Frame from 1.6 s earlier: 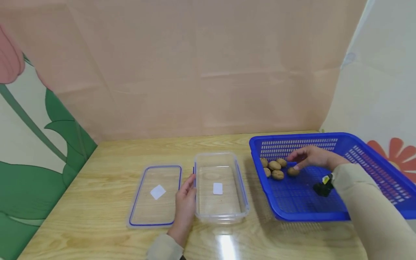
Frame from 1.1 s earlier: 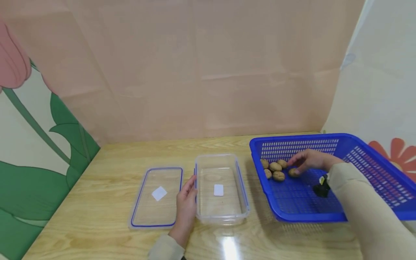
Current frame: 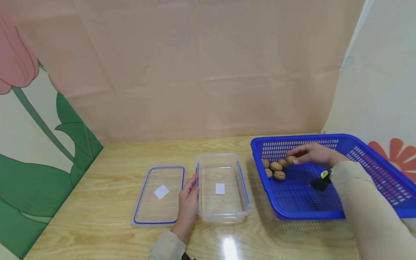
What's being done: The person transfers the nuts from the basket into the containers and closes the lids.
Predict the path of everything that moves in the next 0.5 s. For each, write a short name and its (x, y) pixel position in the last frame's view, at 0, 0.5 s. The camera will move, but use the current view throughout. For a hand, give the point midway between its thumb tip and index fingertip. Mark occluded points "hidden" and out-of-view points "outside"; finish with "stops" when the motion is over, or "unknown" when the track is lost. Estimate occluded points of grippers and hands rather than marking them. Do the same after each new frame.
brown walnut: (291, 160) (283, 150)
right hand: (299, 159) (290, 149)

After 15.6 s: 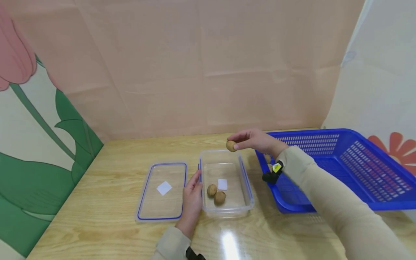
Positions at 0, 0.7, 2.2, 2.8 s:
brown walnut: (231, 145) (210, 163) (210, 183) (210, 183)
right hand: (239, 144) (216, 163) (216, 169) (234, 151)

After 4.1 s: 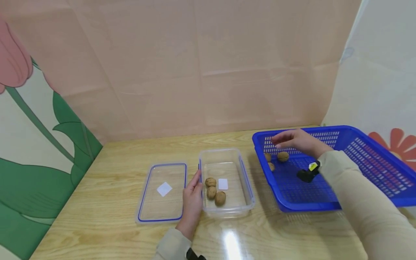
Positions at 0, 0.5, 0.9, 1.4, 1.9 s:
right hand: (282, 144) (287, 147) (289, 148) (289, 152) (285, 159)

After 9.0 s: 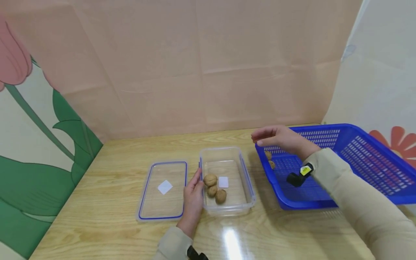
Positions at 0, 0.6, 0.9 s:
right hand: (262, 141) (279, 154) (279, 162)

